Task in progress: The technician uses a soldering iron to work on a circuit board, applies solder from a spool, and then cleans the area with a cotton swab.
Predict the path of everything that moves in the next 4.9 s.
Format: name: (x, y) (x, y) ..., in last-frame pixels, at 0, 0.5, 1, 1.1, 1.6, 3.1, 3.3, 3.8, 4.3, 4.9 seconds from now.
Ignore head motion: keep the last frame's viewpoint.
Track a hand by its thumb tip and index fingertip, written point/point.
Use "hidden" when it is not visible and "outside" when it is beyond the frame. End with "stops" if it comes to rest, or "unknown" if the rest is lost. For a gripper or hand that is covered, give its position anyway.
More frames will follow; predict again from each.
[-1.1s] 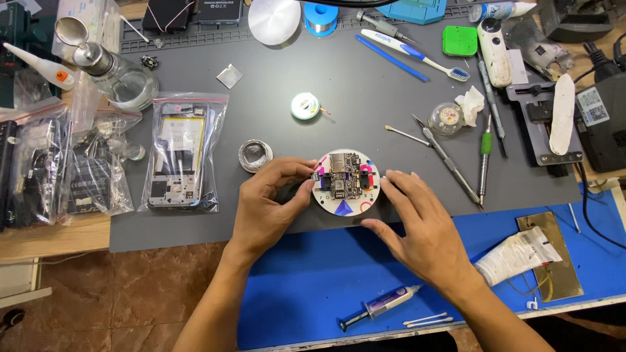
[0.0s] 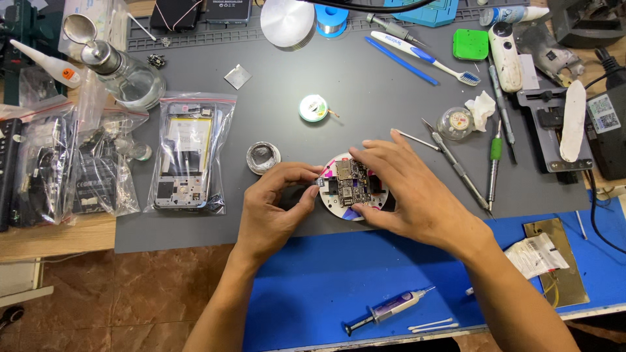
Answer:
small phone circuit board: (353, 182) (400, 120) (431, 69) (430, 57) (419, 1) (415, 11) stops
left hand: (316, 187)/(317, 180) (318, 190)/(318, 178) (318, 191)/(319, 178) (318, 192)/(319, 179) (321, 189)/(322, 175) (359, 224)/(344, 151) (360, 222)/(344, 150) (358, 223)/(341, 149) (358, 223)/(341, 150) (361, 224)/(347, 158)
right hand: (355, 208)/(351, 153) (396, 147)/(411, 94) (423, 100)/(438, 51) (422, 84)/(439, 34) (411, 18)/outside (397, 191)/(395, 194) (394, 190)/(392, 179) (401, 191)/(398, 179) (417, 188)/(402, 200) (406, 184)/(397, 180)

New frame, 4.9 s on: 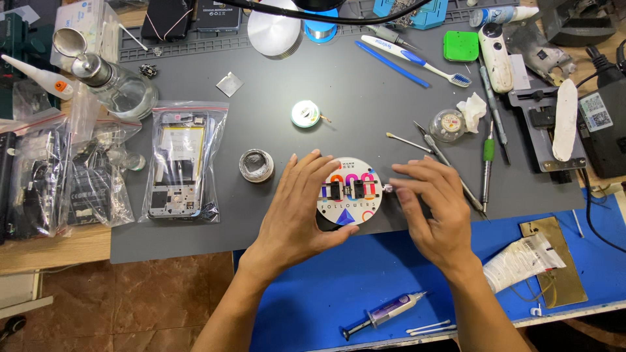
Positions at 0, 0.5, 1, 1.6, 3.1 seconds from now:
left hand: (355, 229)/(340, 164) (361, 227)/(347, 194) (362, 225)/(347, 195) (363, 225)/(355, 194) (357, 227)/(340, 165)
right hand: (399, 189)/(390, 185) (384, 191)/(386, 179) (388, 189)/(385, 182) (389, 187)/(388, 180) (391, 193)/(390, 185)

